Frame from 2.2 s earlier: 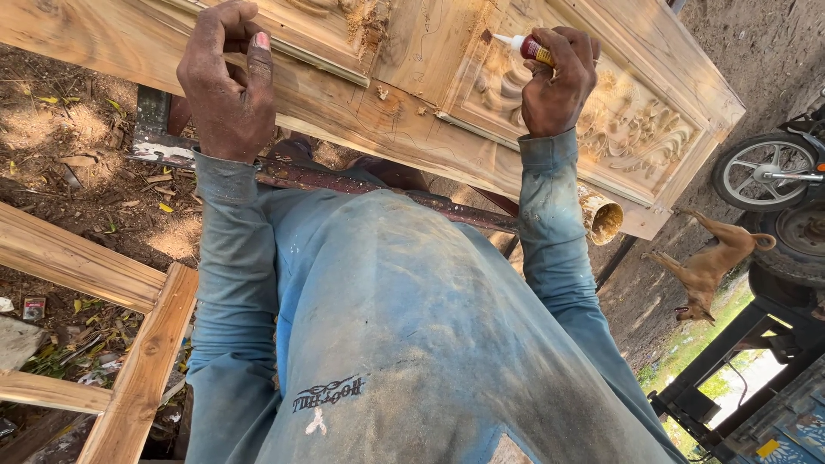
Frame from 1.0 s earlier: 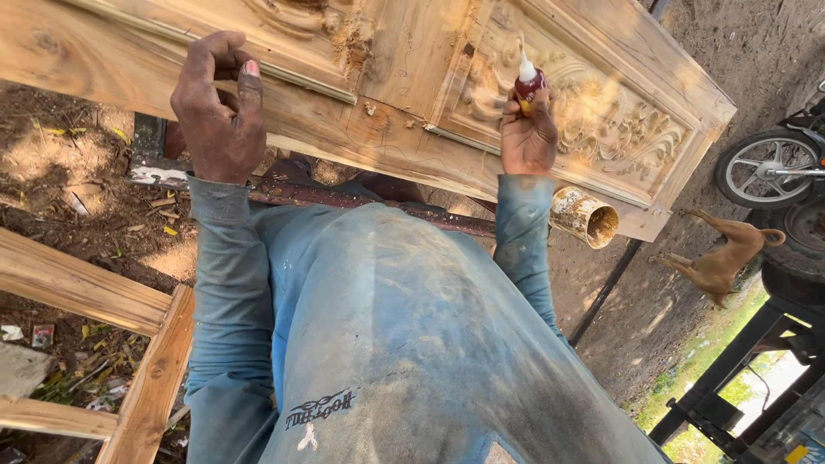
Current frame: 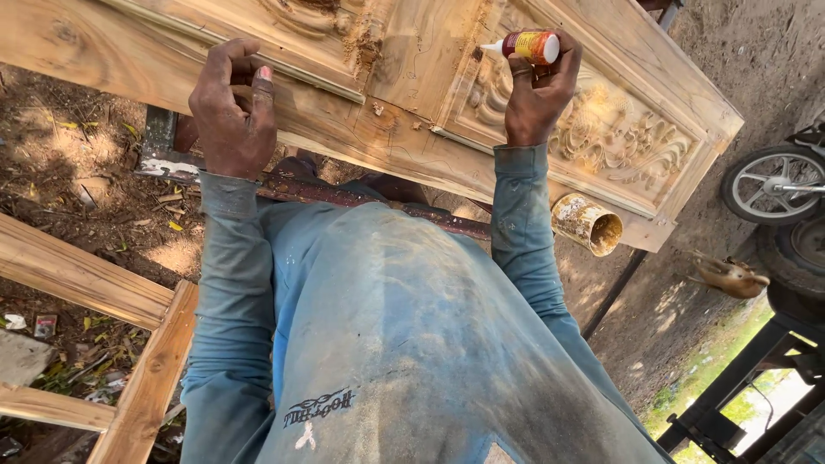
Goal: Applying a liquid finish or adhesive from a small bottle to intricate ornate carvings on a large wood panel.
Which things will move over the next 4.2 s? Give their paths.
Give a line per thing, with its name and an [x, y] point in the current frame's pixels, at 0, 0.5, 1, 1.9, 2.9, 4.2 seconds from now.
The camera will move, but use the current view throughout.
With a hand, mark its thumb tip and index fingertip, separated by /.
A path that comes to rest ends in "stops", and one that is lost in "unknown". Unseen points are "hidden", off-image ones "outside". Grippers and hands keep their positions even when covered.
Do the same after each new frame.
small red and yellow glue bottle with white nozzle: [527, 46] [519, 45] [519, 48] [532, 57] [524, 62] [538, 260]
left hand: [261, 68]/[255, 46] [255, 69]/[249, 45] [255, 70]/[250, 48] [261, 70]/[255, 50] [268, 73]/[262, 50] [539, 182]/[546, 167]
right hand: [512, 52]/[548, 31] [504, 49]/[536, 30] [503, 50]/[539, 34] [518, 57]/[554, 44] [512, 62]/[543, 52] [549, 263]/[541, 251]

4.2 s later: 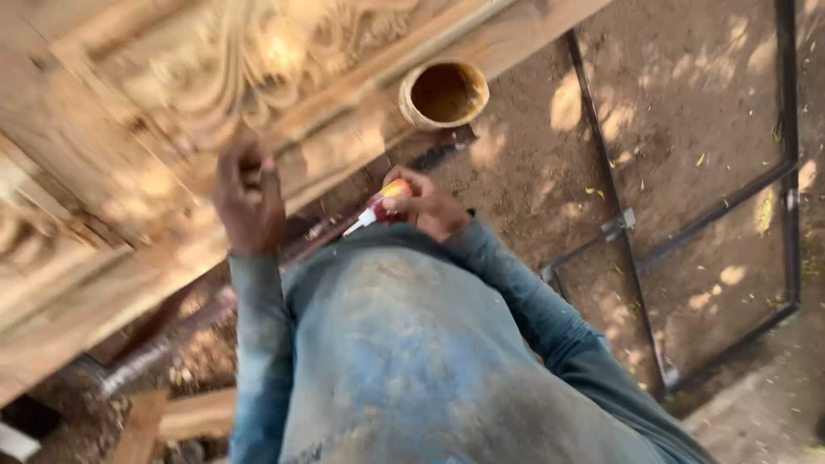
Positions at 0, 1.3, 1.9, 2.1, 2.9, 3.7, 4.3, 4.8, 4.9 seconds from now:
small red and yellow glue bottle with white nozzle: [384, 204] [502, 8] outside outside [590, 52] outside outside outside outside
left hand: [273, 159]/[260, 141] [448, 124]/[416, 66] [445, 121]/[430, 79] [446, 122]/[430, 79] [433, 158]/[445, 97] [438, 101]/[404, 47] [458, 94]/[426, 41] [480, 93]/[446, 44] [478, 98]/[445, 53]
right hand: [391, 198]/[388, 187] [505, 10]/outside outside outside [580, 38]/[607, 45] outside outside outside outside

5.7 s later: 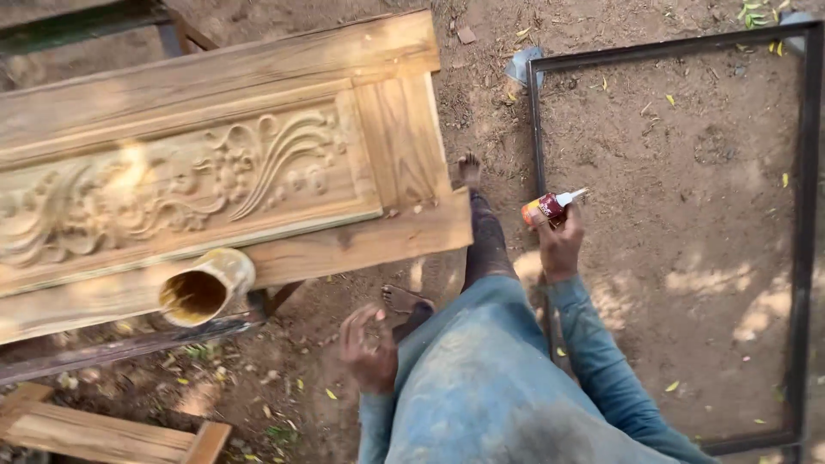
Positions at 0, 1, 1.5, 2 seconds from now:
small red and yellow glue bottle with white nozzle: [548, 209] [493, 13] outside outside
left hand: [379, 311]/[373, 307] [409, 21]/[386, 12] [413, 17]/[401, 0] [434, 6]/outside
right hand: [533, 207]/[543, 197] [486, 20]/[492, 13] outside outside

